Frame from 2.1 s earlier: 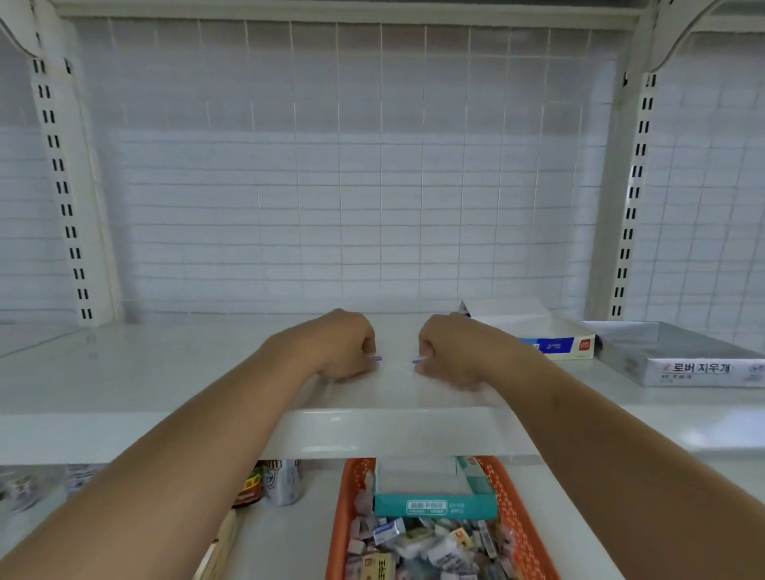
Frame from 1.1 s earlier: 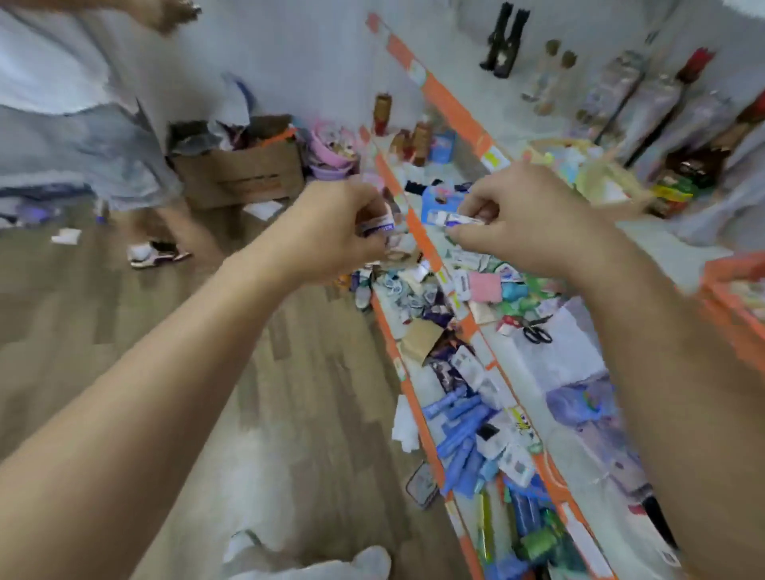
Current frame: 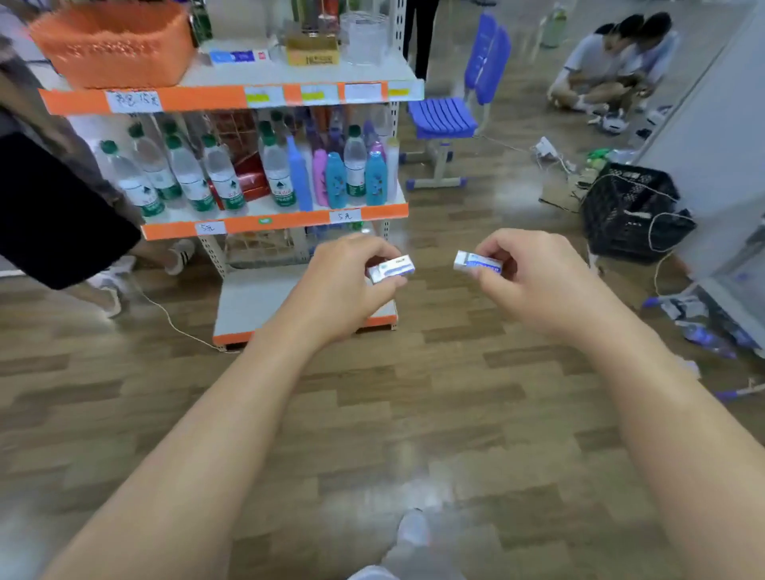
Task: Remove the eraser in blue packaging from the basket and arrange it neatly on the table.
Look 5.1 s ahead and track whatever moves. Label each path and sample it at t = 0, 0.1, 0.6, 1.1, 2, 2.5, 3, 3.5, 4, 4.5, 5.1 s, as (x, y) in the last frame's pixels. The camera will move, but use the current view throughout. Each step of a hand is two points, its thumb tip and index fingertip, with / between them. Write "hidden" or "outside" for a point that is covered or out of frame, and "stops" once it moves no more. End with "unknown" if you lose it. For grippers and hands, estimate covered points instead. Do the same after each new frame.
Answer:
white eraser in blue sleeve: (391, 269) (370, 228) (239, 109) (215, 55) (232, 69) stops
white eraser in blue sleeve: (478, 263) (459, 215) (313, 95) (273, 55) (252, 64) (253, 62) (246, 56) stops
yellow 2B eraser: hidden hidden hidden hidden (121, 29) (121, 29) (121, 29) (123, 36) (120, 35) outside (280, 57)
yellow 2B eraser: hidden hidden hidden hidden hidden hidden hidden hidden hidden outside (293, 45)
left hand: (401, 277)/(402, 264) (381, 234)/(380, 225) (248, 114)/(248, 108) (221, 59)/(223, 53) (232, 65)/(232, 57) (231, 65)/(232, 61) outside (123, 45)/(124, 42) (128, 43)/(116, 32) outside (280, 44)/(279, 54)
right hand: (472, 268)/(476, 268) (453, 220)/(455, 221) (309, 100)/(312, 103) (268, 58)/(275, 65) (254, 66)/(255, 70) (254, 66)/(252, 64) (215, 9)/(215, 5) (141, 30)/(147, 32) (146, 41)/(154, 46) outside (303, 60)/(300, 54)

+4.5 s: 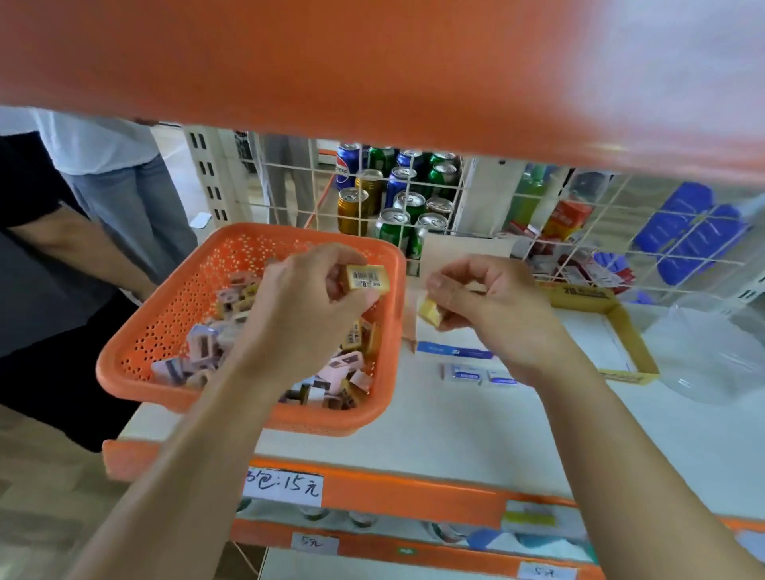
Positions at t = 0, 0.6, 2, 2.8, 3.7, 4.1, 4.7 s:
yellow 2B eraser: (367, 279) (586, 416) (570, 411) (574, 391) (583, 391) stops
yellow 2B eraser: (433, 311) (632, 415) (630, 411) (620, 397) stops
left hand: (377, 283)/(371, 255) (596, 391)/(588, 411) (606, 426)/(570, 376) (602, 395)/(575, 380) (320, 311)/(314, 298) (292, 361)/(296, 352) (271, 326)/(287, 306)
right hand: (423, 278)/(427, 287) (633, 423)/(632, 416) (632, 413)/(617, 401) (620, 396)/(609, 379) (396, 297)/(383, 268) (337, 348)/(337, 352) (331, 329)/(315, 314)

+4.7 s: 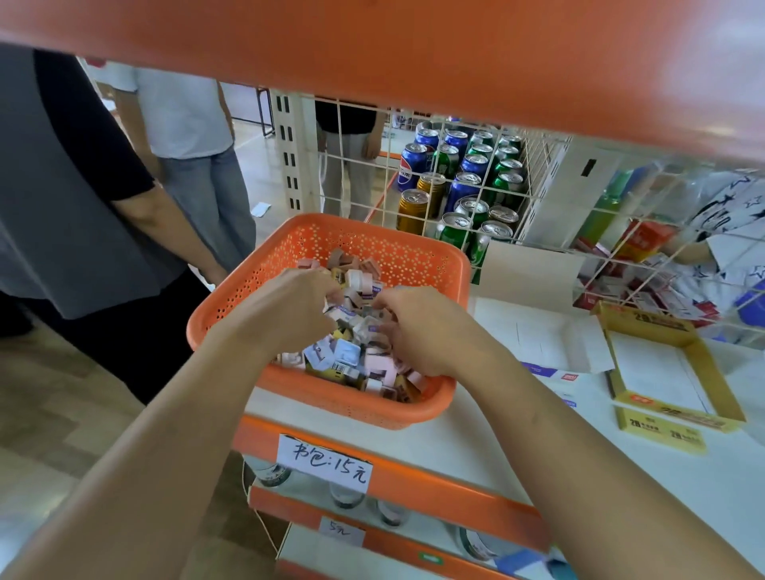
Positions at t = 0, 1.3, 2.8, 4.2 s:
white eraser in blue sleeve: hidden (549, 423) (538, 432) (522, 403)
white eraser in blue sleeve: hidden (597, 414) (585, 428) (578, 413)
left hand: (331, 315)/(346, 297) (552, 417)/(556, 403) (545, 434)/(546, 406) (526, 398)/(521, 371)
right hand: (387, 325)/(372, 308) (575, 418)/(597, 419) (576, 430)/(571, 417) (562, 411)/(552, 372)

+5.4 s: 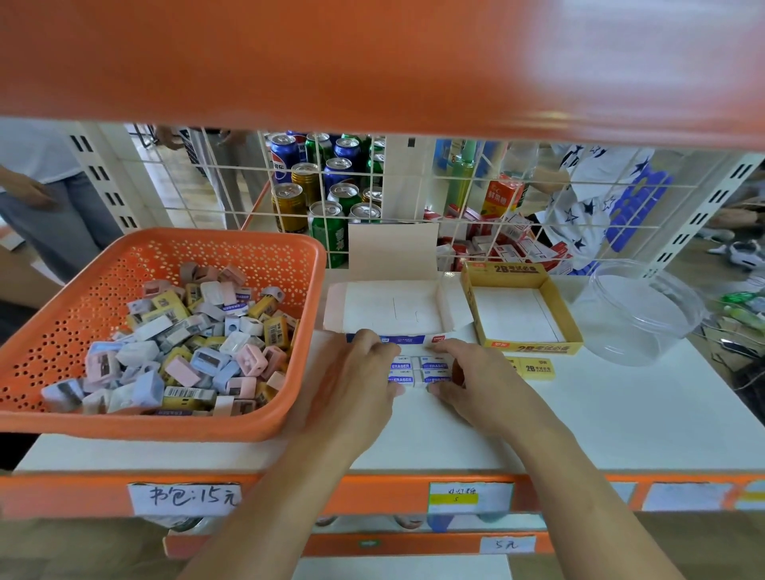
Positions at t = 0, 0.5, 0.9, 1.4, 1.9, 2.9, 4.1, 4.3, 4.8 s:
white eraser in blue sleeve: hidden hidden hidden hidden hidden (177, 317) (409, 321) (463, 366) (467, 410)
yellow 2B eraser: hidden hidden hidden hidden hidden hidden (424, 335) (496, 382) (523, 401)
left hand: (401, 377)/(397, 341) (337, 305)/(350, 248) (191, 342)/(207, 318) (186, 347)/(203, 351) (195, 347)/(188, 348) (173, 320)/(190, 296) (407, 325)/(413, 322) (461, 362)/(466, 372) (487, 406)/(474, 398)
right hand: (428, 376)/(423, 332) (380, 314)/(381, 277) (241, 326)/(241, 321) (253, 328)/(249, 332) (234, 318)/(221, 297) (242, 341)/(232, 317) (437, 318)/(428, 303) (503, 350)/(512, 385) (512, 413)/(512, 386)

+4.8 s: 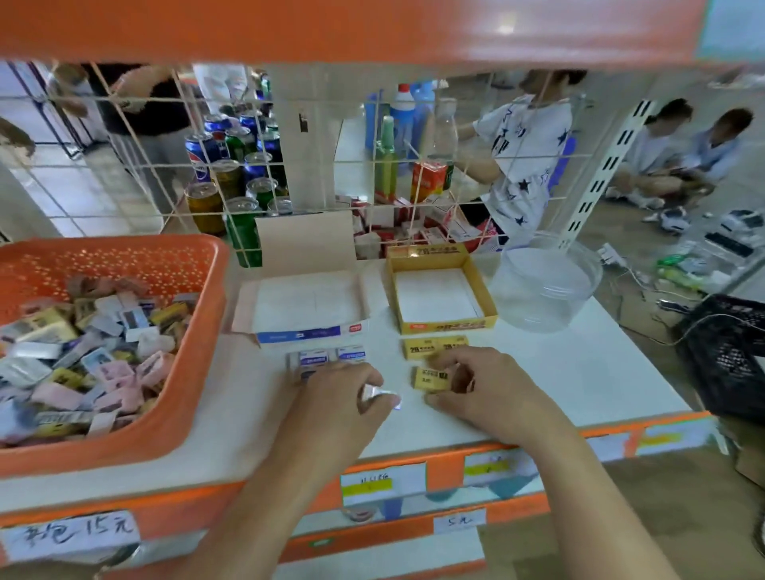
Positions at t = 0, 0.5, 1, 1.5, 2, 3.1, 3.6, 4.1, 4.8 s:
white eraser in blue sleeve: (381, 396) (377, 398) (362, 388) (357, 383) (358, 382) hidden hidden hidden (353, 382)
yellow 2B eraser: (433, 379) (424, 383) (428, 376) (425, 365) (416, 358) (425, 364) stops
white eraser in blue sleeve: hidden hidden hidden hidden hidden hidden hidden (63, 298) (274, 312)
left hand: (400, 389)/(388, 382) (380, 397)/(373, 380) (364, 391)/(361, 370) (348, 378)/(351, 358) (344, 373)/(352, 349) (4, 358)/(39, 335) (33, 343)/(34, 348) (58, 343)/(32, 349) (172, 323)/(203, 316)
right hand: (428, 392)/(427, 366) (430, 400)/(398, 359) (418, 383)/(426, 363) (419, 372)/(426, 353) (393, 367)/(404, 355) (142, 325)/(149, 324) (74, 343)/(114, 339) (71, 305)/(91, 298) (284, 300)/(271, 299)

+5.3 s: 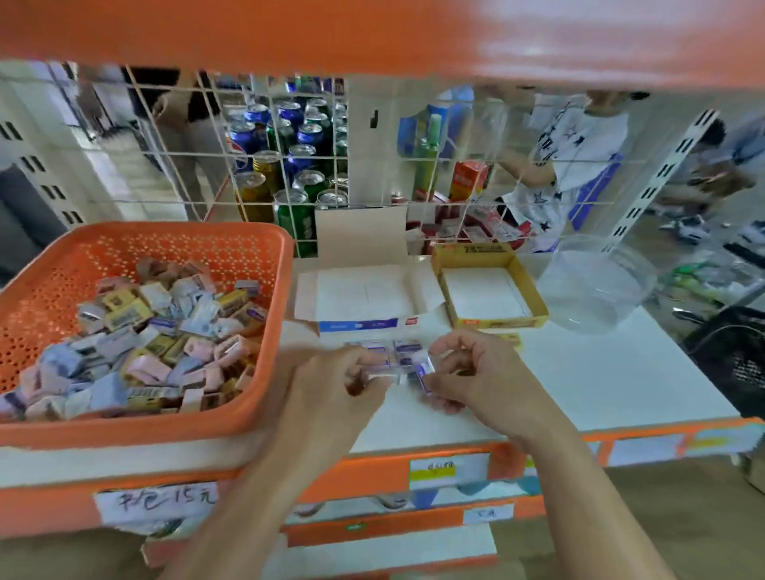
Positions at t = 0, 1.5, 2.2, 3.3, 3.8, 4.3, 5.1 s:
white eraser in blue sleeve: (382, 373) (340, 371) (352, 377) (357, 373) (393, 387) (376, 412) (407, 394)
white eraser in blue sleeve: (424, 373) (376, 380) (379, 376) (379, 376) (379, 376) (371, 377) (371, 375)
left hand: (388, 375)/(394, 366) (350, 374)/(347, 364) (362, 381)/(352, 375) (367, 377)/(368, 353) (383, 400)/(385, 377) (359, 380)/(359, 362) (372, 372)/(365, 349)
right hand: (427, 381)/(429, 362) (375, 382)/(368, 366) (398, 378)/(388, 337) (398, 382)/(379, 340) (408, 392)/(397, 389) (385, 402)/(387, 384) (398, 406)/(409, 397)

